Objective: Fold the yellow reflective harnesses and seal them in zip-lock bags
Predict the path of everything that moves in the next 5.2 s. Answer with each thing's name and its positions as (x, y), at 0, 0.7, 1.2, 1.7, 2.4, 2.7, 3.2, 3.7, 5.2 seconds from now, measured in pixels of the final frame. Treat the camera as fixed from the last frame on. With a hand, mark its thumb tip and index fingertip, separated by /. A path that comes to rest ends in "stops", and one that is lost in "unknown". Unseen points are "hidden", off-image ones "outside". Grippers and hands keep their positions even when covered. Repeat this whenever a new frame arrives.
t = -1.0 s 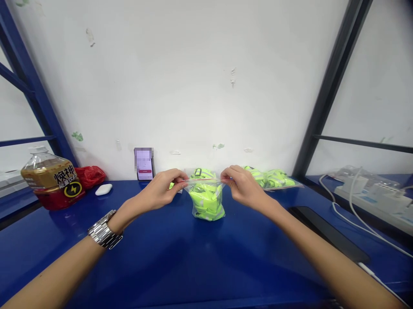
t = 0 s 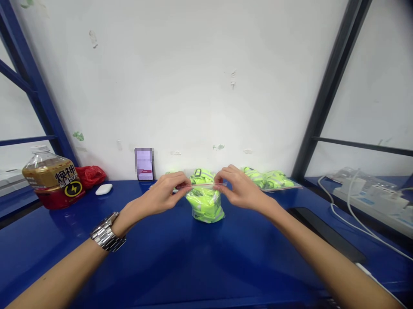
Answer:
zip-lock bag packed with a yellow harness: (206, 203) (206, 204) (208, 205) (209, 208) (207, 212) (208, 212) (219, 196) (220, 178) (210, 180)
zip-lock bag packed with a yellow harness, black slider showing: (202, 175) (202, 175) (202, 175) (202, 175) (202, 175) (202, 175) (202, 175) (202, 175) (194, 181)
left hand: (191, 188)/(190, 191) (193, 190)/(193, 191) (196, 190)/(196, 192) (201, 193)/(198, 196) (196, 193)/(193, 195) (194, 192)/(190, 196) (204, 193)/(204, 190) (190, 211)/(190, 210) (198, 188)/(197, 174)
right hand: (218, 186)/(218, 187) (215, 187)/(214, 188) (214, 189)/(214, 190) (211, 191)/(212, 194) (218, 190)/(215, 191) (232, 186)/(227, 189) (225, 195)/(218, 177) (226, 193)/(220, 177) (216, 186)/(210, 179)

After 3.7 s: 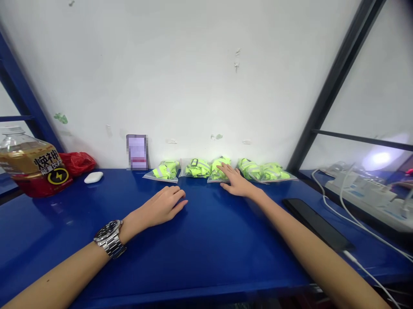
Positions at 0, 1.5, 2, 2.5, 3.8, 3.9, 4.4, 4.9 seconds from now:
zip-lock bag packed with a yellow harness: (219, 169) (209, 170) (216, 171) (210, 167) stops
zip-lock bag packed with a yellow harness, black slider showing: (197, 168) (190, 171) (186, 170) stops
clear zip-lock bag: (249, 170) (249, 170) (249, 170) (249, 170) (213, 211) (214, 210) (218, 208) (213, 198)
yellow reflective harness with black buckle: (249, 169) (249, 169) (249, 169) (249, 169) (214, 215) (216, 215) (219, 211) (215, 201)
left hand: (186, 202)/(186, 201) (194, 178)/(194, 164) (213, 173)/(213, 172) unknown
right hand: (223, 184)/(218, 168) (214, 177)/(207, 170) (161, 211)/(143, 198) (206, 186)/(206, 167) (194, 179)/(207, 193) (195, 182)/(206, 194) (202, 183)/(206, 190) (225, 174)/(227, 178)

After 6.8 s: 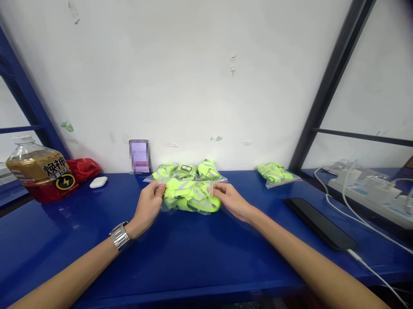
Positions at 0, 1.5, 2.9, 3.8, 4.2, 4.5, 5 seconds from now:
clear zip-lock bag: (190, 194) (208, 185) hidden (242, 187) stops
yellow reflective harness with black buckle: (191, 197) (205, 198) (203, 193) (206, 189) (206, 184) (208, 192) (210, 179)
left hand: (166, 183)/(163, 194) (189, 156)/(189, 157) (203, 180)/(190, 187) (200, 176)/(205, 169) (190, 187)/(192, 172) (184, 185)/(185, 183) (191, 196)/(194, 188)
right hand: (207, 189)/(208, 192) (230, 166)/(231, 170) (220, 173)/(226, 182) (208, 177)/(205, 178) (231, 175)/(229, 170) (227, 164)/(224, 160) (236, 151)/(234, 145)

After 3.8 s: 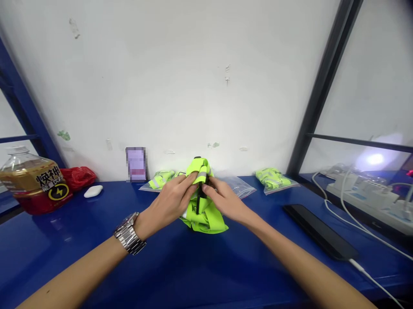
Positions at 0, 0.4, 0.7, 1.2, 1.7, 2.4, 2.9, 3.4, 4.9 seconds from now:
yellow reflective harness with black buckle: (202, 199) (202, 194) (204, 202) (206, 188) (196, 188) (194, 198) (202, 194) (205, 189) (200, 203)
left hand: (196, 186)/(201, 178) (185, 197)/(187, 182) (179, 195)/(180, 194) (187, 207)/(190, 197) (167, 189)/(168, 175) (170, 199)/(172, 198) (177, 200)/(171, 203) (161, 182)/(161, 184) (182, 181)/(173, 183)
right hand: (203, 187)/(201, 187) (226, 185)/(224, 180) (222, 173)/(219, 169) (230, 160)/(228, 155) (255, 168)/(250, 167) (256, 163)/(259, 163) (248, 174)/(250, 175) (253, 178)/(251, 179) (193, 180)/(204, 191)

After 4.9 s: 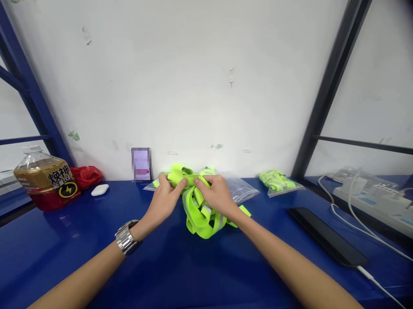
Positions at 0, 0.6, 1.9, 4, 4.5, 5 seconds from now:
yellow reflective harness with black buckle: (203, 203) (212, 195) (208, 192) (206, 200) (201, 199) (207, 201)
left hand: (185, 181)/(177, 182) (167, 185)/(165, 186) (185, 182)/(189, 176) (205, 195)/(197, 179) (200, 155)/(199, 162) unknown
right hand: (196, 180)/(208, 192) (228, 172)/(226, 174) (233, 172)/(231, 176) (228, 209)/(231, 205) (215, 208)/(219, 196) (228, 188)/(228, 175)

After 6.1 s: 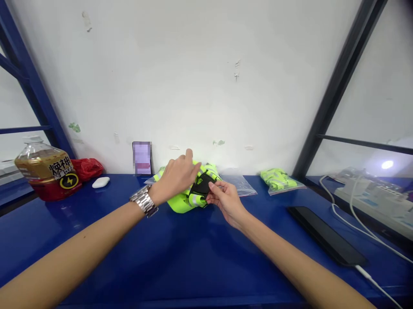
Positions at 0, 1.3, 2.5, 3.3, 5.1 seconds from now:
yellow reflective harness with black buckle: (192, 189) (196, 189) (194, 189) (190, 195) (183, 181)
left hand: (199, 168)/(193, 162) (199, 224)/(201, 201) (196, 217)/(193, 197) (200, 233)/(201, 201) unknown
right hand: (207, 183)/(213, 189) (209, 217)/(209, 214) (215, 217)/(211, 193) (209, 224)/(203, 201) (185, 210)/(183, 194)

